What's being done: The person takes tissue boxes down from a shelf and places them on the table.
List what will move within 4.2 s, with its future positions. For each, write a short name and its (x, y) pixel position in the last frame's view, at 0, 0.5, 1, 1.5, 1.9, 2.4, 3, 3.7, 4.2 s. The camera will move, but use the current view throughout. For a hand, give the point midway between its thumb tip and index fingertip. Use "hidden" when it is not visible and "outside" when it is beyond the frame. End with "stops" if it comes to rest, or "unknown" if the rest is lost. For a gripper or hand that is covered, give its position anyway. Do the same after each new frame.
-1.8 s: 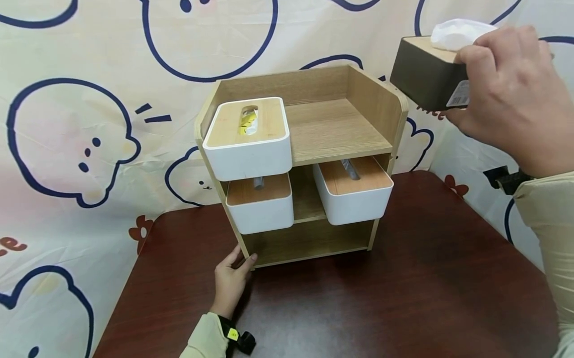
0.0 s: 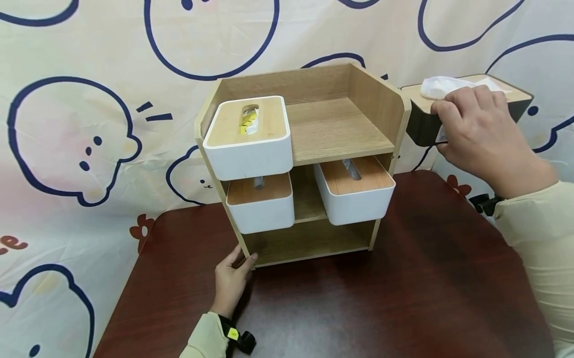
dark green tissue box with wooden lid: (465, 109) (459, 114) (455, 123) (449, 131) (443, 136) (436, 148) (433, 158) (424, 165) (425, 171)
right hand: (437, 123) (432, 131) (426, 140) (421, 147) (414, 150) (409, 161) (405, 172) (395, 183) (396, 188)

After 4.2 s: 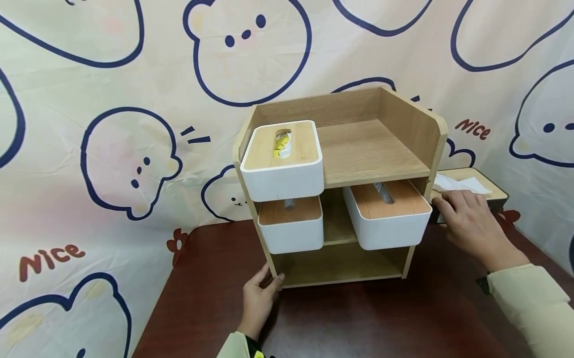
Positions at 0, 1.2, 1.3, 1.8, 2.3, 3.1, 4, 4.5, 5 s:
dark green tissue box with wooden lid: (465, 195) (455, 208) (455, 210) (452, 217) (451, 224) (445, 228) stops
right hand: (432, 212) (427, 224) (427, 225) (427, 231) (425, 234) (421, 236) (419, 241) stops

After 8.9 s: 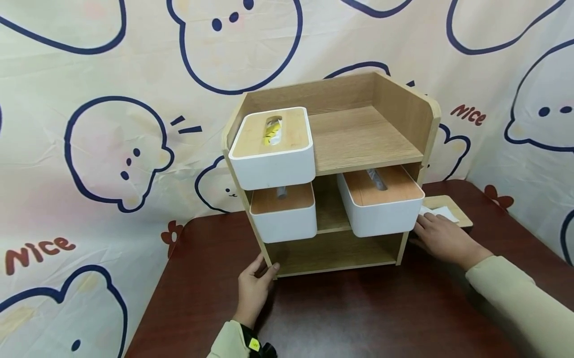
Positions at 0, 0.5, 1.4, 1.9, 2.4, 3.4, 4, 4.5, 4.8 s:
right hand: (404, 230) (405, 231) (411, 236) (428, 230) (440, 221) (443, 199) (446, 193) (446, 191) (447, 187)

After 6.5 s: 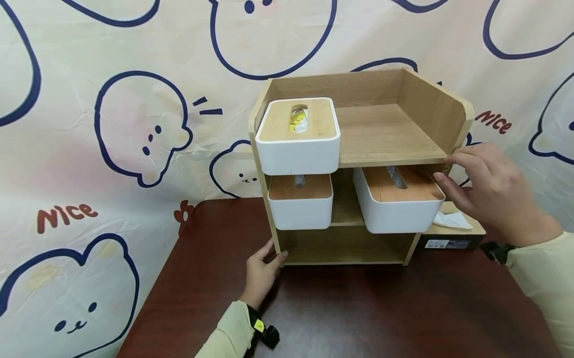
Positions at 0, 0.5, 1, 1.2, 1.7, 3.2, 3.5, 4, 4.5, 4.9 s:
right hand: (438, 169) (433, 161) (427, 155) (424, 154) (415, 150) (374, 160) (371, 160) (366, 155) (372, 150) (366, 148)

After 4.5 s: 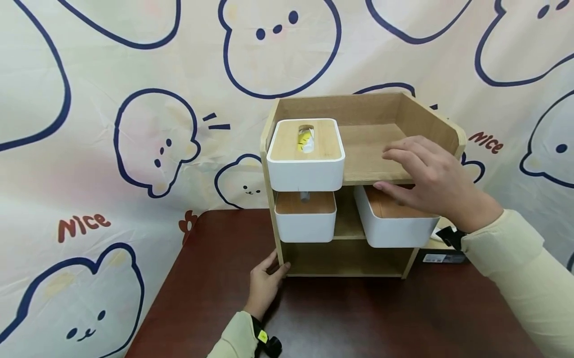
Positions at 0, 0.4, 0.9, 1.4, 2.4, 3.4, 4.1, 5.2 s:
right hand: (374, 171) (369, 169) (369, 171) (361, 166) (350, 171) (336, 173) (329, 176) (327, 173)

